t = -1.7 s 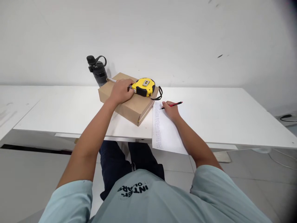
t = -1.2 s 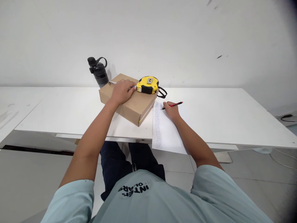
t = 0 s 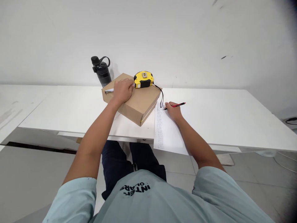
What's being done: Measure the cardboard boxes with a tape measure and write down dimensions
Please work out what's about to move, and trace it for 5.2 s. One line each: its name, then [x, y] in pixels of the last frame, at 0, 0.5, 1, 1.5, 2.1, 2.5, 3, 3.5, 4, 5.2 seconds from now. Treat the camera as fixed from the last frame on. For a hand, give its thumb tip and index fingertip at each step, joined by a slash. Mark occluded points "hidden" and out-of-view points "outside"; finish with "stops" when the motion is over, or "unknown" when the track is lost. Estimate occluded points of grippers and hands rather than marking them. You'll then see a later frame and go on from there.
red and black pen: [175, 106] [175, 105] [176, 106] [176, 105] [176, 105] [176, 105] [177, 105] [178, 106] [162, 102] [162, 102]
left hand: [133, 85]/[134, 88] [132, 86]/[133, 87] [133, 86]/[134, 87] [133, 86]/[134, 88] [133, 86]/[135, 88] [133, 86]/[134, 88] [133, 86]/[134, 88] [132, 85]/[134, 86] [134, 86]/[134, 88] [132, 91]/[129, 85]
right hand: [165, 103]/[167, 109] [165, 103]/[167, 109] [166, 103]/[167, 108] [166, 103]/[167, 108] [167, 104]/[169, 108] [167, 104]/[169, 108] [168, 104]/[170, 108] [171, 100]/[170, 106] [171, 100]/[175, 92] [137, 88]/[142, 69]

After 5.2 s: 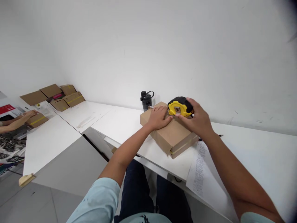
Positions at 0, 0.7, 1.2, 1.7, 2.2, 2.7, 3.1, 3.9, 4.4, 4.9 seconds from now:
yellow and black tape measure: [180, 108] [185, 111] [201, 114] [240, 118] [247, 126] [243, 124] [248, 130] [219, 128] [219, 127] [224, 130]
left hand: [171, 117]/[170, 110] [167, 108]/[169, 108] [169, 109]/[166, 108] [170, 109]/[166, 107] [170, 107]/[166, 105] [170, 107]/[165, 104] [169, 107]/[164, 103] [168, 107]/[164, 103] [169, 107]/[164, 103] [169, 109]/[165, 105]
right hand: [176, 115]/[185, 99] [182, 118]/[185, 102] [194, 123]/[202, 105] [226, 128]/[242, 103] [236, 133]/[242, 111] [236, 130]/[241, 110] [241, 139]/[255, 111] [220, 129]/[233, 115] [215, 132]/[243, 116] [218, 133]/[240, 127]

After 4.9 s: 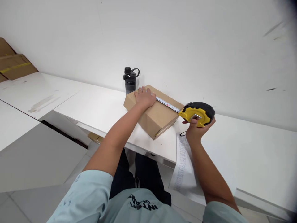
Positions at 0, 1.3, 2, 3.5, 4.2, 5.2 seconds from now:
yellow and black tape measure: [197, 115] [219, 112] [202, 113] [193, 105] [190, 107] [193, 106]
cardboard box with yellow tape: [153, 113] [152, 116] [139, 117] hidden [143, 118] [143, 118]
left hand: [153, 93]/[148, 89] [145, 103]/[134, 97] [140, 105]/[125, 104] unknown
right hand: [194, 118]/[207, 112] [226, 115]/[214, 119] [207, 119]/[208, 114] [196, 111]/[200, 111] [184, 116]/[199, 107] [192, 111]/[200, 109]

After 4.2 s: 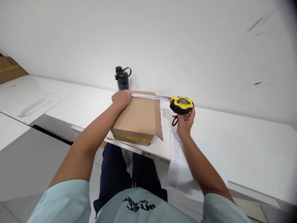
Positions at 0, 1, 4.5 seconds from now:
yellow and black tape measure: [181, 105] [184, 104] [186, 99]
cardboard box with yellow tape: [137, 118] [137, 118] [149, 125]
left hand: [128, 92]/[124, 97] [129, 91]/[124, 97] [133, 112]/[128, 105]
right hand: [176, 114]/[190, 105] [184, 109]/[191, 106] unknown

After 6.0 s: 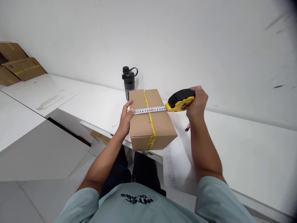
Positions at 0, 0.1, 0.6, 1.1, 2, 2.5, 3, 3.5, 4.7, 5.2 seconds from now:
yellow and black tape measure: [181, 100] [180, 101] [180, 101] [179, 101] [176, 105] [156, 115] [159, 104] stops
red and black pen: [188, 128] [188, 128] [188, 128] [188, 128] [188, 128] [188, 128] [188, 128] [188, 128] [179, 120] [184, 122]
cardboard box with yellow tape: [151, 121] [150, 121] [150, 121] [150, 121] [151, 122] [151, 123] [154, 119] [152, 111] stops
white sheet of paper with notes: [180, 165] [180, 165] [180, 165] [180, 165] [180, 165] [180, 165] [180, 165] [189, 158] [181, 154] [181, 154]
left hand: [135, 108]/[133, 102] [134, 108]/[132, 102] [134, 108]/[132, 103] [134, 108]/[132, 103] [135, 117]/[121, 104] [142, 121]/[130, 106] [142, 115]/[138, 99] [126, 102]/[129, 99] [154, 156]/[160, 150] [155, 155]/[160, 151]
right hand: [201, 84]/[187, 95] [200, 84]/[187, 95] [201, 85]/[187, 95] [205, 84]/[184, 92] [168, 109]/[179, 94] [151, 125]/[150, 113] [185, 121]/[186, 105] [187, 135]/[186, 127] [179, 119]/[181, 118] [176, 120]/[174, 120]

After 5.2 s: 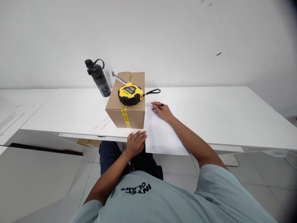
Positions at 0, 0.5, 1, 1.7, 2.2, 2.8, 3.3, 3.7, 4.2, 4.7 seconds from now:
right hand: [153, 105]/[151, 105] [152, 108]/[155, 110] [154, 109]/[156, 111] [155, 108]/[157, 111] [155, 109]/[157, 111] stops

